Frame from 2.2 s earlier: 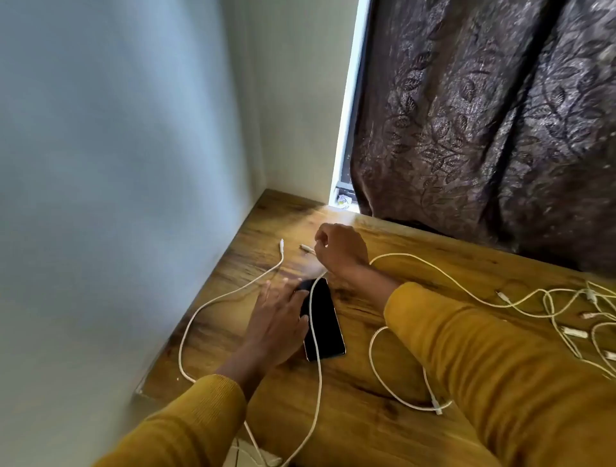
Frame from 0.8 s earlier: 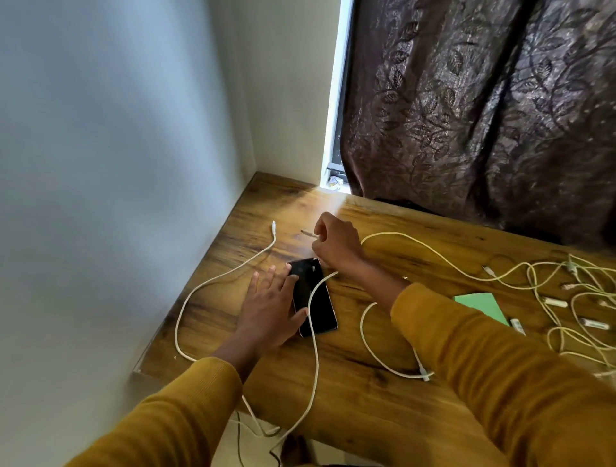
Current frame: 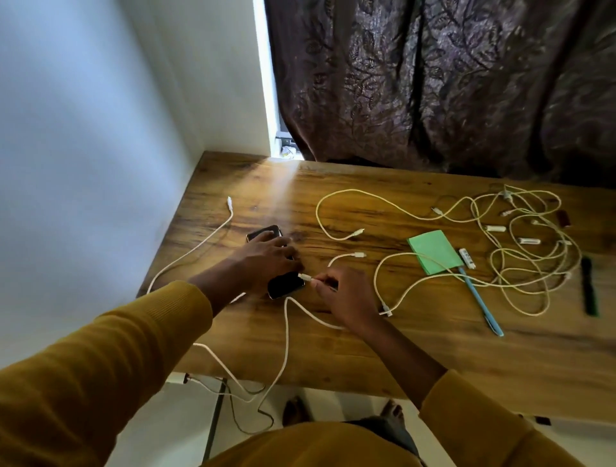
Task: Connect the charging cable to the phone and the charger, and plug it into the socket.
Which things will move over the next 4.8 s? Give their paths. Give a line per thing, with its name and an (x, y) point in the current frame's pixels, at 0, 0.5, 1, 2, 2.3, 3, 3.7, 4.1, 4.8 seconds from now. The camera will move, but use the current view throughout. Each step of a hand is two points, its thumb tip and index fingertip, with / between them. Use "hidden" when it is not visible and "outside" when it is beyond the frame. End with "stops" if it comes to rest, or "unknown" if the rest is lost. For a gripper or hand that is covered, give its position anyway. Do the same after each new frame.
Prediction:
black smartphone: (276, 264) (286, 264) (291, 232) (296, 230) (297, 233) (291, 242) (285, 257) (282, 247) (273, 248)
white phone charging cable: (287, 332) (287, 333) (301, 317) (298, 332) (297, 334) (284, 327) (292, 329) (291, 338) (291, 338)
white earbuds charging cable: (159, 274) (159, 274) (159, 274) (159, 274) (159, 274) (159, 274) (159, 274) (159, 274) (145, 273)
left hand: (276, 282)/(307, 262) (281, 289)/(309, 253) (302, 261)/(291, 208) (312, 259)/(301, 196) (313, 260)/(303, 198) (296, 273)/(310, 220) (282, 286)/(313, 252) (248, 252)/(256, 230) (227, 242)/(226, 229)
right hand: (311, 278)/(314, 277) (323, 280)/(326, 274) (322, 241)/(329, 244) (330, 238)/(338, 244) (329, 240)/(335, 245) (312, 244)/(314, 241) (306, 272)/(307, 265) (303, 267)/(305, 263) (296, 264)/(301, 262)

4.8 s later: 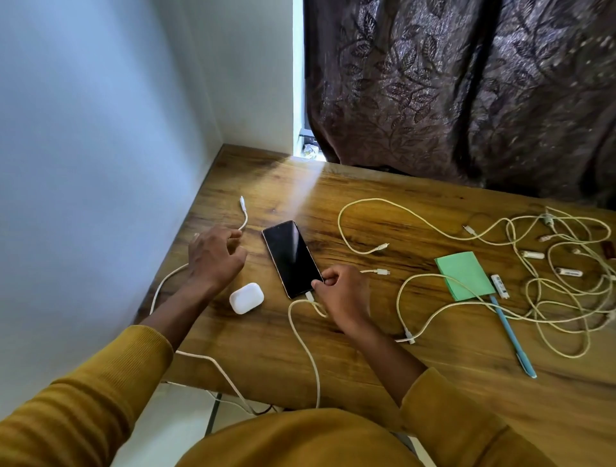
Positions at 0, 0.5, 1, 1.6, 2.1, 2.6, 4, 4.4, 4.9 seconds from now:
white earbuds case: (246, 299) (246, 299) (246, 299) (247, 299) (235, 292) (232, 295) (234, 293) (232, 283) (238, 275)
white earbuds charging cable: (156, 294) (153, 347) (242, 368) (234, 418) (227, 430) (223, 436) (226, 407) (233, 392) (238, 385)
left hand: (242, 248)/(242, 233) (254, 266)/(247, 235) (253, 302)/(264, 292) (248, 315)/(251, 280) (243, 306)/(231, 278) (238, 311)/(225, 274) (241, 307)/(227, 273) (236, 295)/(224, 267) (238, 290)/(233, 260)
right hand: (315, 278)/(320, 275) (291, 240)/(285, 243) (281, 246)/(274, 249) (273, 286)/(275, 288) (259, 305)/(268, 307) (242, 312)/(261, 314) (243, 304)/(256, 308) (260, 298)/(261, 286) (266, 297)/(265, 288)

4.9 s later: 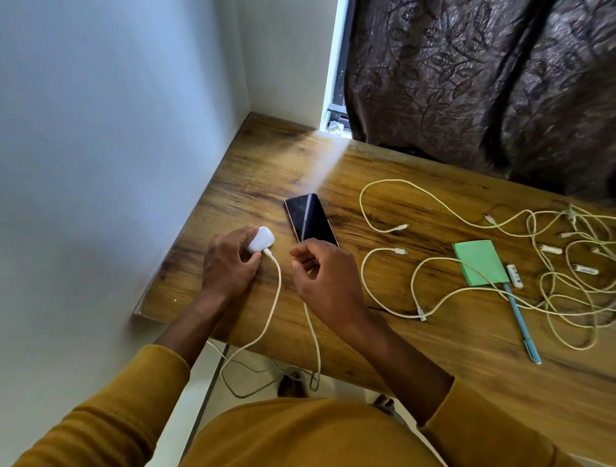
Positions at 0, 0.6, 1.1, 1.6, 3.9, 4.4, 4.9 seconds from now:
left hand: (259, 254)/(256, 225) (254, 268)/(247, 235) (226, 325)/(222, 290) (200, 435)/(196, 399) unknown
right hand: (292, 258)/(291, 250) (291, 266)/(288, 258) (271, 313)/(272, 285) (222, 447)/(224, 407) unknown

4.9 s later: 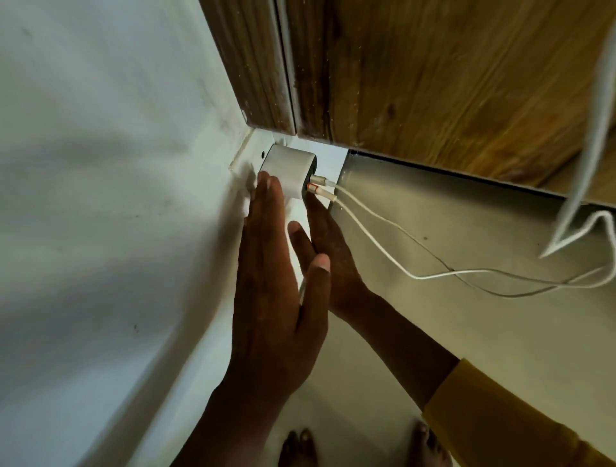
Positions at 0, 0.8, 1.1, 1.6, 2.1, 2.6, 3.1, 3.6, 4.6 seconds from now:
left hand: (316, 252)/(269, 190) (328, 145)/(303, 47) unknown
right hand: (295, 223)/(304, 191) (389, 161)/(324, 157) unknown

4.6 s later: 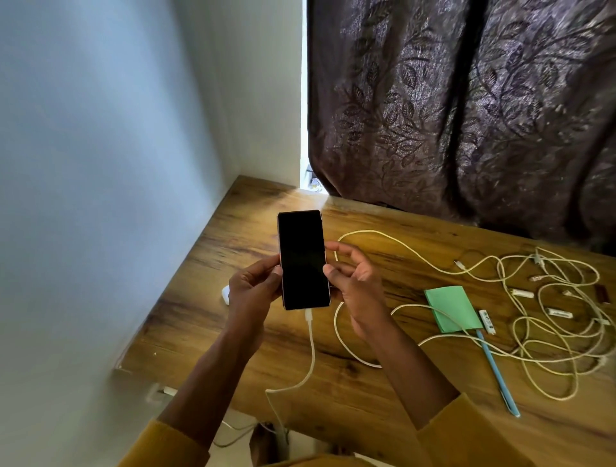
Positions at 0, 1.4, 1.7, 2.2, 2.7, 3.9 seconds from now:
black smartphone: (304, 260) (304, 259) (303, 259) (299, 261) (295, 288) (295, 296)
left hand: (278, 273)/(286, 258) (278, 273)/(287, 256) (277, 274)/(285, 258) (276, 275)/(282, 259) (274, 296)/(281, 285) (277, 301)/(284, 296)
right hand: (325, 269)/(327, 245) (327, 268)/(327, 246) (325, 268)/(326, 246) (317, 275)/(319, 248) (305, 305)/(310, 268) (301, 304)/(312, 278)

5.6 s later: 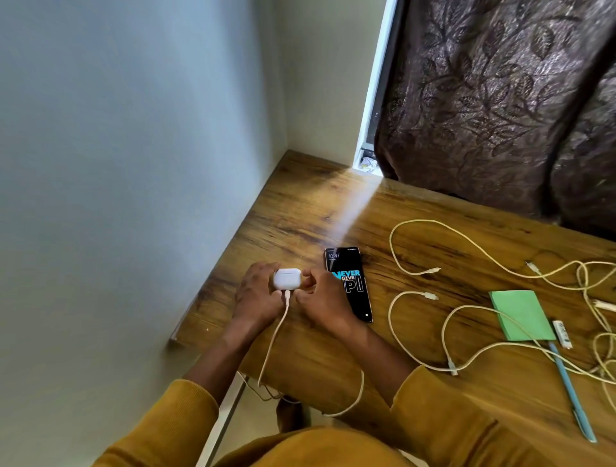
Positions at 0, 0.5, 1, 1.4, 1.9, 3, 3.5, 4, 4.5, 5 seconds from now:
white earbuds case: (287, 279) (278, 277) (271, 264) (270, 268) (272, 272) (285, 265) (284, 264) (282, 268) stops
white earbuds charging cable: (264, 366) (250, 364) (227, 373) (220, 402) (200, 451) (244, 404) (252, 373) (261, 352) (266, 340) (264, 339)
left hand: (281, 292)/(279, 265) (277, 289)/(282, 264) (277, 275)/(281, 242) (280, 281)/(282, 243) (288, 276)/(288, 236) (293, 275)/(294, 236) (291, 281)/(291, 243) (288, 285)/(283, 253) (289, 290)/(287, 264) (288, 291)/(290, 261)
right hand: (298, 292)/(300, 277) (282, 292)/(292, 271) (279, 288)/(293, 252) (283, 289)/(295, 250) (289, 289)/(300, 246) (296, 283)/(303, 243) (291, 282)/(299, 250) (291, 283)/(296, 258) (298, 285)/(299, 264) (301, 278)/(304, 258)

